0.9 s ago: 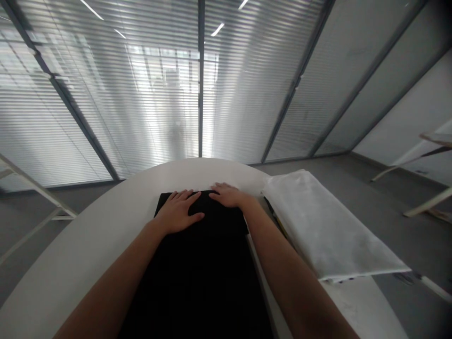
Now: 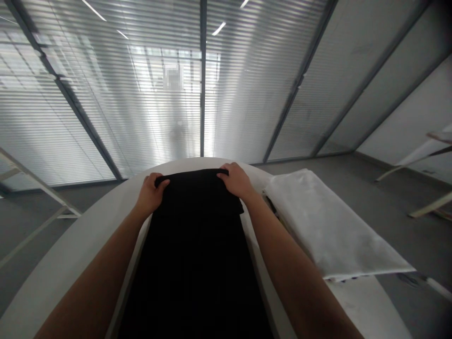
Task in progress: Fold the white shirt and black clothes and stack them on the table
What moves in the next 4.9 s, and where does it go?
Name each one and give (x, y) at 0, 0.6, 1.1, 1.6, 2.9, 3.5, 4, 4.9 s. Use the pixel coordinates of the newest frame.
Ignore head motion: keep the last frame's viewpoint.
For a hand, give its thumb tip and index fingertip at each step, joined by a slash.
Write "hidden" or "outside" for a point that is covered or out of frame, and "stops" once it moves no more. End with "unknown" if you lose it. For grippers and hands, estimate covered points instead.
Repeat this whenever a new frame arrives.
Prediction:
black garment: (196, 252) (194, 253) (194, 252) (193, 248) (191, 265) (192, 271) (197, 274) (197, 274)
left hand: (168, 180)/(164, 179) (165, 191)/(163, 187) (168, 186)/(163, 183) (164, 179)/(158, 176) (139, 208)/(142, 207) (162, 204)/(163, 203) (202, 215)/(194, 208) (168, 249)/(167, 226)
right hand: (219, 175)/(219, 172) (216, 174)/(217, 173) (218, 172)/(218, 173) (219, 168)/(219, 167) (224, 206)/(219, 203) (216, 200)/(217, 200) (211, 198)/(212, 197) (230, 230)/(231, 210)

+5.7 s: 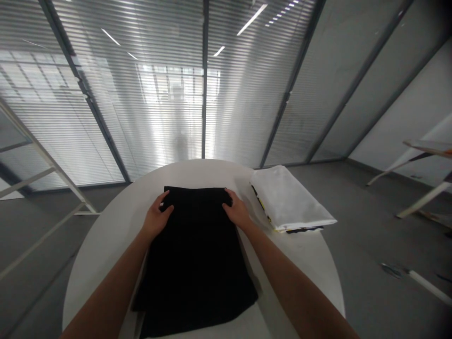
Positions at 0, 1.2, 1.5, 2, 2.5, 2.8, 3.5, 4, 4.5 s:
black garment: (198, 256) (196, 237) (196, 236) (193, 266) (198, 265) (198, 263) (196, 260) (204, 246) (205, 247)
left hand: (173, 205)/(168, 191) (163, 199)/(155, 183) (156, 210)/(155, 194) (147, 229)/(150, 234) (188, 224)/(184, 226) (184, 222)/(177, 231) (178, 216)/(171, 226) (187, 219)/(185, 206) (192, 225)/(190, 211)
right hand: (226, 204)/(225, 189) (229, 192)/(229, 182) (238, 203)/(234, 193) (247, 226)/(236, 225) (219, 236)/(224, 233) (225, 237)/(227, 232) (223, 218)/(225, 225) (222, 202)/(228, 212) (215, 201)/(214, 197)

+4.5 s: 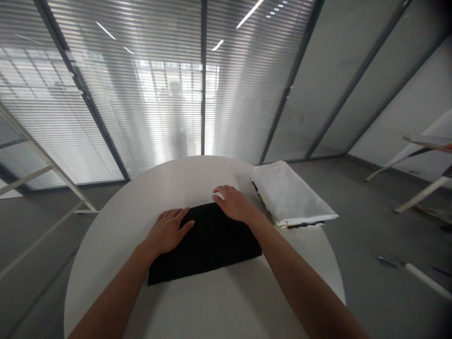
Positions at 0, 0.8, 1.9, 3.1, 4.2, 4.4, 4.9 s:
black garment: (206, 243) (208, 250) (290, 185) (301, 189) stops
left hand: (192, 221)/(190, 208) (167, 210)/(167, 202) (166, 211)/(166, 202) (194, 244)/(186, 223) unknown
right hand: (215, 197)/(214, 193) (227, 226)/(223, 221) (314, 190)/(321, 186) (234, 242)/(234, 221) stops

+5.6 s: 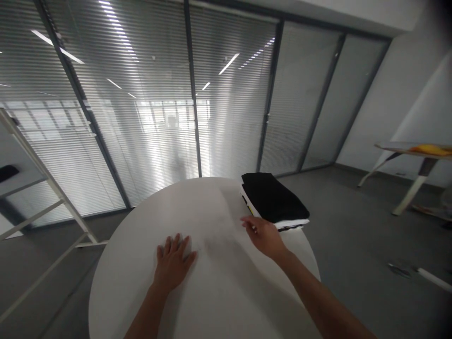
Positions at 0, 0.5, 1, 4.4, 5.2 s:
black garment: (273, 197) (272, 194) (265, 171) (139, 278) (152, 246)
right hand: (248, 223)/(240, 220) (257, 207)/(260, 200) (275, 153)/(270, 152) (177, 293)/(176, 294) (256, 204)/(259, 202)

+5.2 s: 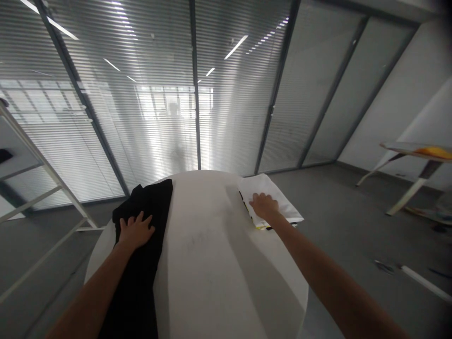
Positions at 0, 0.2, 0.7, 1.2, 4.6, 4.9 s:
white shirt: (272, 201) (272, 200) (242, 183) (209, 214) (140, 241) (138, 236)
left hand: (153, 226)/(153, 217) (174, 224)/(173, 217) (212, 198)/(215, 198) (192, 182)/(200, 181) (137, 213)/(134, 207) (179, 226)/(179, 220)
right hand: (252, 201)/(256, 199) (255, 197)/(255, 197) (264, 152)/(260, 160) (228, 201)/(231, 190) (184, 259)/(172, 246) unknown

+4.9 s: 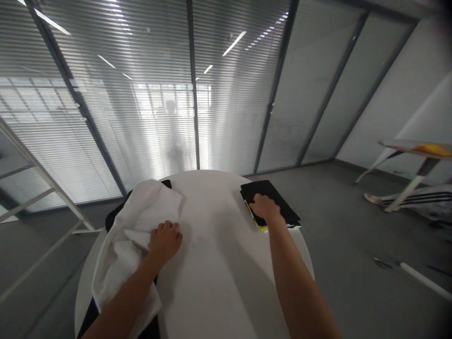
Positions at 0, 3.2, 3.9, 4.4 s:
plain black clothing piece: (270, 202) hidden (147, 252) (147, 252)

